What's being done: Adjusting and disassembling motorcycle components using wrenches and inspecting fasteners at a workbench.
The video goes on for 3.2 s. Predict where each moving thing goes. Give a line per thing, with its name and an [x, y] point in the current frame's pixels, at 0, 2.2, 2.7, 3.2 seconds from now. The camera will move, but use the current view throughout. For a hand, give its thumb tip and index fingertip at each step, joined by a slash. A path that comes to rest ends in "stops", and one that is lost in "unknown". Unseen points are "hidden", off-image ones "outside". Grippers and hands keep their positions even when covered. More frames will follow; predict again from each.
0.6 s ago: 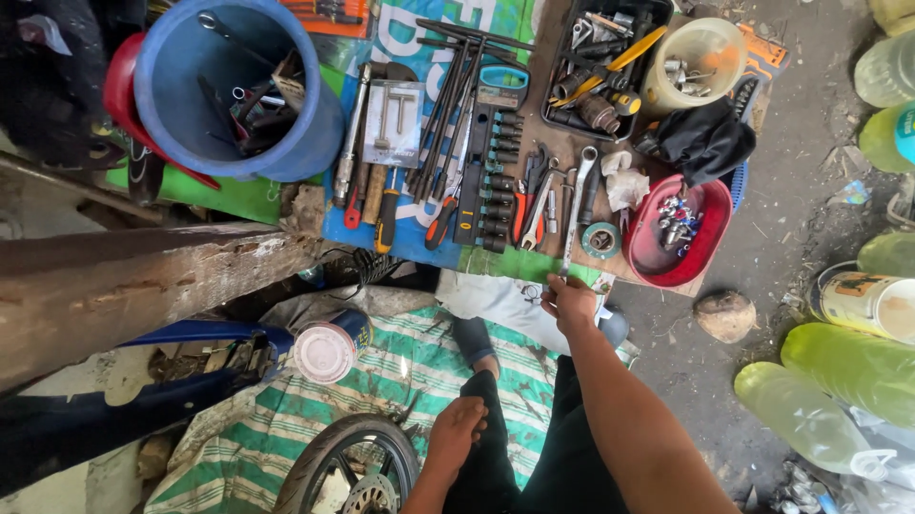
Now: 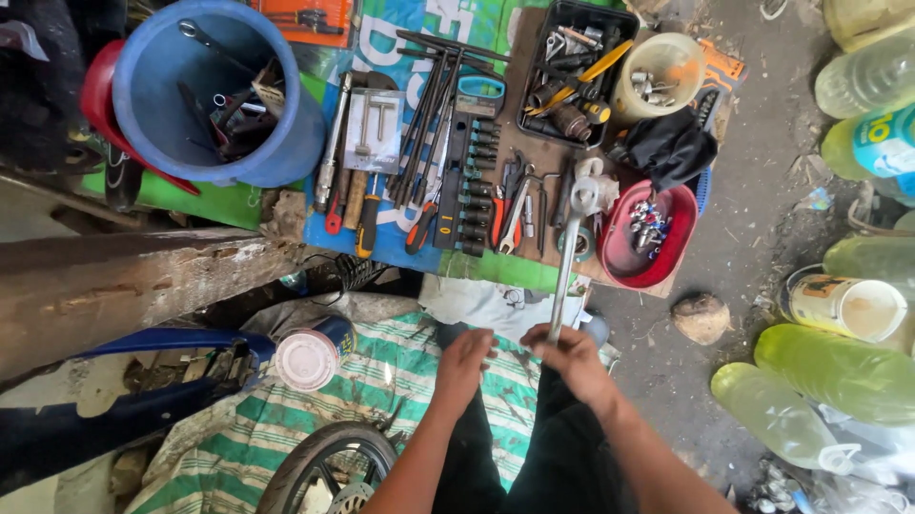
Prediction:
large silver combination wrench: [566, 266] hidden hidden [547, 495]
black L-shaped hex key: hidden hidden [421, 361] outside
left hand: [487, 335]/[491, 332] [510, 204]/[508, 203] [423, 373]/[425, 362] outside

